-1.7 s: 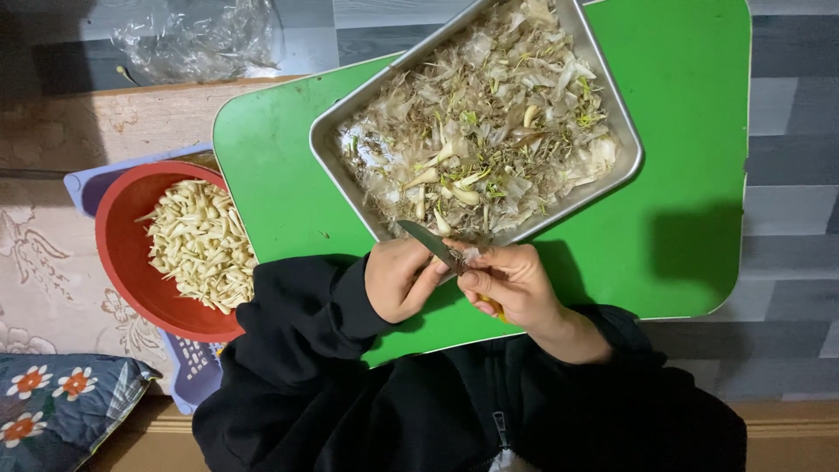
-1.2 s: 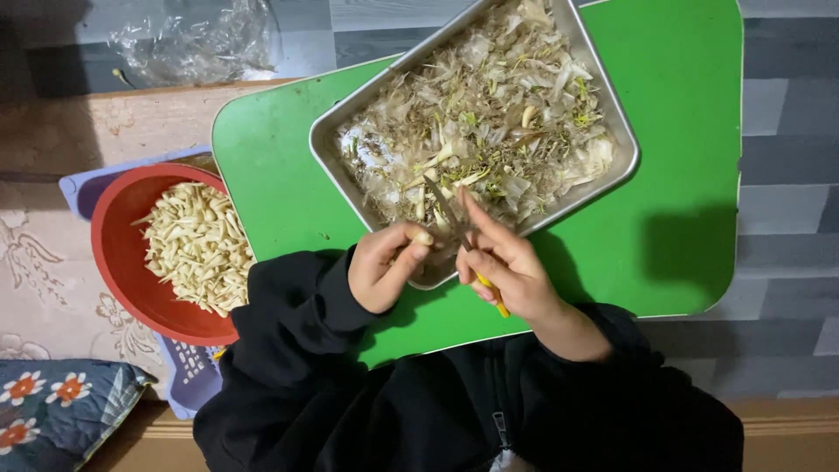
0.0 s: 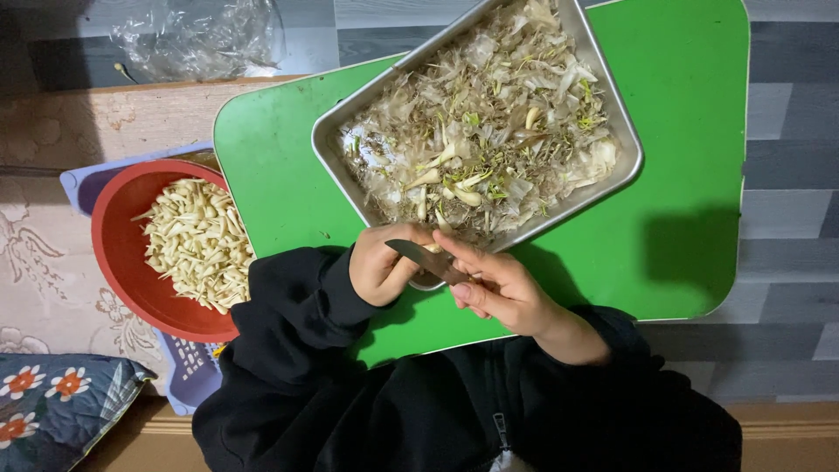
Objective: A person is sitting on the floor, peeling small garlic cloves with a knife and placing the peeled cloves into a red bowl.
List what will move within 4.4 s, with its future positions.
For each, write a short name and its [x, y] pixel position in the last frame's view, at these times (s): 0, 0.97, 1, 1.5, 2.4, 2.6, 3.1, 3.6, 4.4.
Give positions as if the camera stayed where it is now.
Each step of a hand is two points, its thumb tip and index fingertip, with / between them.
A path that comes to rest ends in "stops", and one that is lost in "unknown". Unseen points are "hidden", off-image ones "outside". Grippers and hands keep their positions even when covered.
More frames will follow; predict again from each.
yellow-handled paring knife: [446, 271] [446, 275] [446, 275] [475, 261] [458, 269] [463, 269] [464, 268] [464, 266] [475, 266]
left hand: [419, 250]/[436, 256] [412, 260]/[432, 253] [414, 262]/[431, 254] [411, 247]/[428, 249] [428, 246]/[428, 254] [426, 250]/[432, 249] [419, 244]/[434, 240] [441, 260]/[434, 228] [427, 243]/[423, 236]
right hand: [459, 289]/[439, 238] [458, 290]/[440, 256] [457, 290]/[439, 256] [473, 258]/[457, 213] [468, 277]/[445, 232] [472, 274]/[452, 232] [474, 272]/[455, 231] [474, 272]/[450, 228] [479, 265]/[458, 218]

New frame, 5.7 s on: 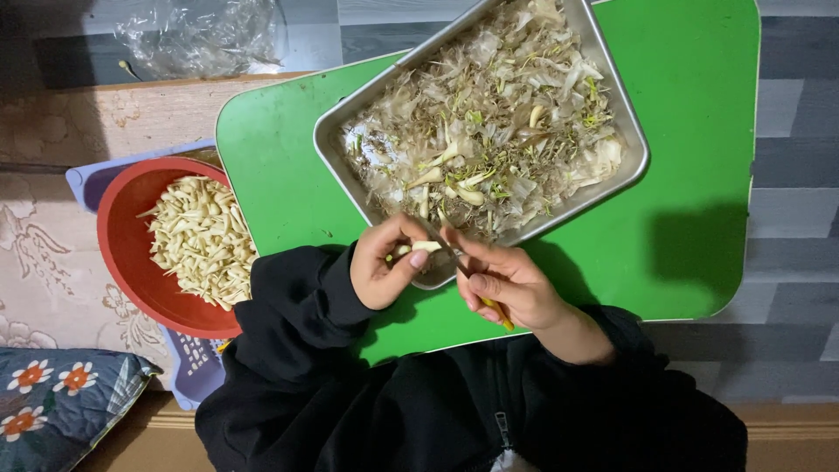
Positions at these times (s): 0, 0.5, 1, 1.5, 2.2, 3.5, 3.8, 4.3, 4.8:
yellow-handled paring knife: [463, 269] [476, 278] [504, 248] [503, 251] [502, 253] [458, 266] [452, 269] stops
small garlic clove: [425, 246] [451, 292] [408, 232] [406, 246] hidden hidden hidden hidden hidden
sprouted garlic clove: [471, 197] [471, 197] [471, 197] [471, 197] [461, 193] [443, 236] [435, 244] [434, 250] hidden
left hand: [425, 254]/[427, 254] [460, 299]/[444, 299] [420, 243]/[433, 238] [445, 254]/[431, 233] [439, 218]/[439, 209] [437, 252]/[431, 256] [429, 255]/[432, 247] [428, 262]/[434, 258] [435, 270]/[436, 263]
right hand: [471, 277]/[450, 229] [484, 271]/[476, 236] [506, 234]/[487, 182] [505, 235]/[481, 185] [503, 240]/[476, 192] [469, 280]/[449, 225] [465, 284]/[442, 238] [463, 286]/[442, 244] [466, 289]/[448, 252]

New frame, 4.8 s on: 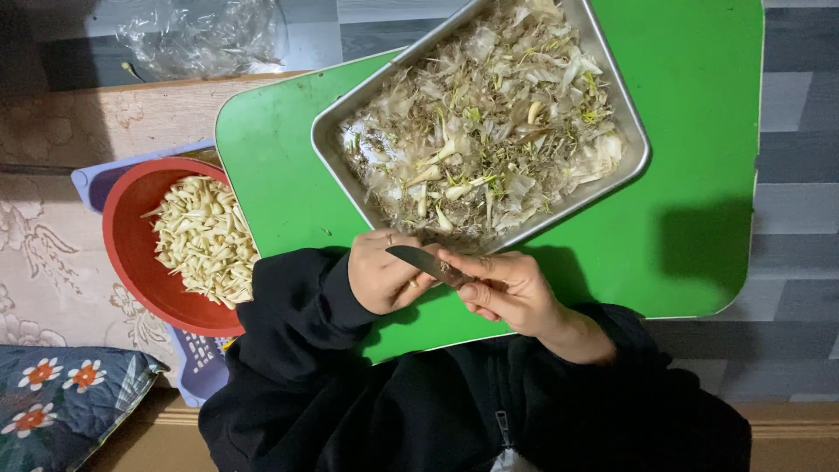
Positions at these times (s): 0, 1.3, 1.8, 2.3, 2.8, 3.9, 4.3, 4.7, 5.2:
yellow-handled paring knife: [450, 275] [442, 271] [446, 261] [442, 259] [469, 254] [460, 261] [457, 269] [454, 267] [470, 258]
sprouted garlic clove: hidden [427, 239] [431, 237] [418, 229] [406, 222] [441, 244] [424, 241] [430, 260] [416, 229]
left hand: [432, 271]/[434, 263] [427, 241]/[426, 223] [420, 239]/[407, 252] [431, 246]/[415, 260] [417, 231]/[421, 213] [439, 248]/[448, 251] [425, 240]/[427, 248] [434, 262]/[431, 268] [405, 226]/[431, 225]
right hand: [464, 289]/[446, 252] [455, 288]/[437, 225] [464, 279]/[440, 237] [464, 275]/[442, 240] [474, 260]/[465, 201] [469, 266]/[450, 220] [466, 277]/[445, 224] [468, 281]/[450, 241] [470, 249]/[447, 201]

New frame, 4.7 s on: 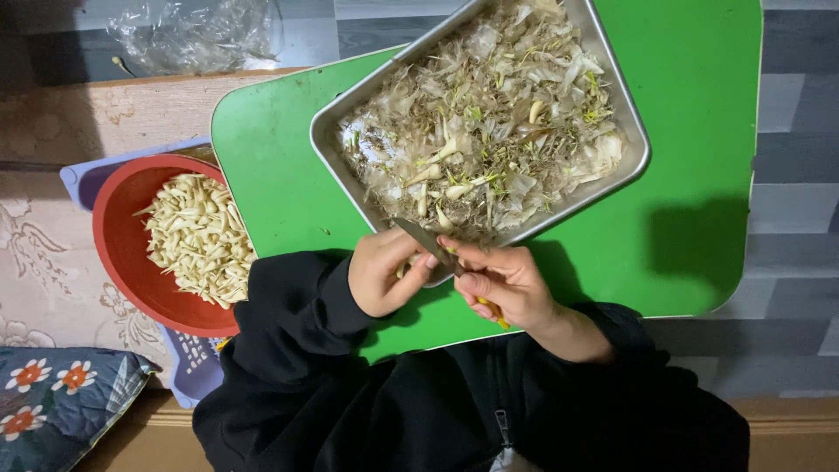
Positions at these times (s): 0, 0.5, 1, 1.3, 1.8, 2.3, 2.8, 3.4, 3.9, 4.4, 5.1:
yellow-handled paring knife: [454, 265] [470, 256] [457, 257] [454, 259] [458, 260] [456, 261] [458, 259] [461, 265] [458, 262] [461, 259] [457, 265]
sprouted garlic clove: [431, 257] [417, 226] [420, 211] [435, 224] [435, 234] [429, 233] [434, 230] [432, 232] [431, 236] [432, 234] [432, 248]
left hand: [435, 259]/[431, 266] [405, 223]/[432, 223] [415, 221]/[427, 188] [431, 242]/[437, 204] [439, 256]/[439, 205] [445, 256]/[431, 212] [437, 246]/[432, 203] [448, 246]/[429, 228] [448, 250]/[431, 229] [447, 246]/[433, 224] [439, 244]/[417, 250]
right hand: [468, 279]/[450, 239] [471, 246]/[447, 199] [464, 266]/[444, 211] [466, 271]/[444, 223] [466, 270]/[445, 222] [467, 274]/[444, 218] [469, 266]/[445, 216] [466, 267]/[442, 213] [467, 268]/[443, 225] [470, 264]/[445, 219] [468, 272]/[443, 232]

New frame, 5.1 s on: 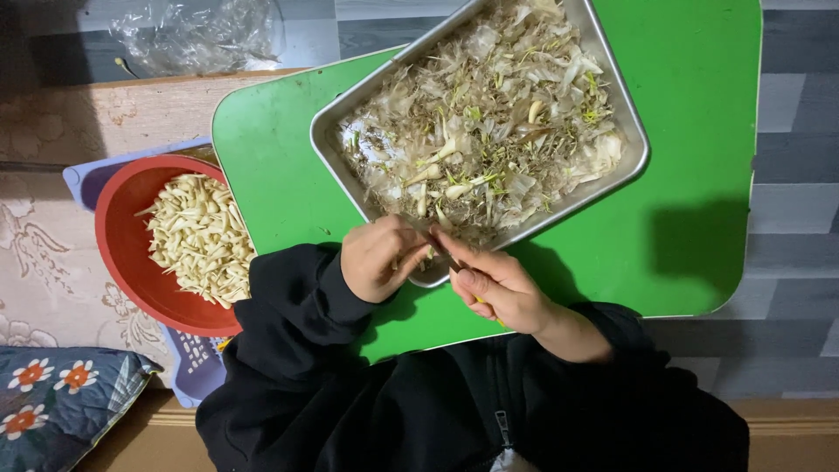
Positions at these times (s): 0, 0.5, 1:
yellow-handled paring knife: [455, 266] [462, 261] [480, 260]
sprouted garlic clove: [430, 249] [426, 236] [412, 223]
left hand: [436, 245]/[415, 250] [428, 243]/[434, 228] [410, 231]/[413, 219]
right hand: [466, 272]/[441, 233] [471, 266]/[447, 225] [479, 248]/[461, 191]

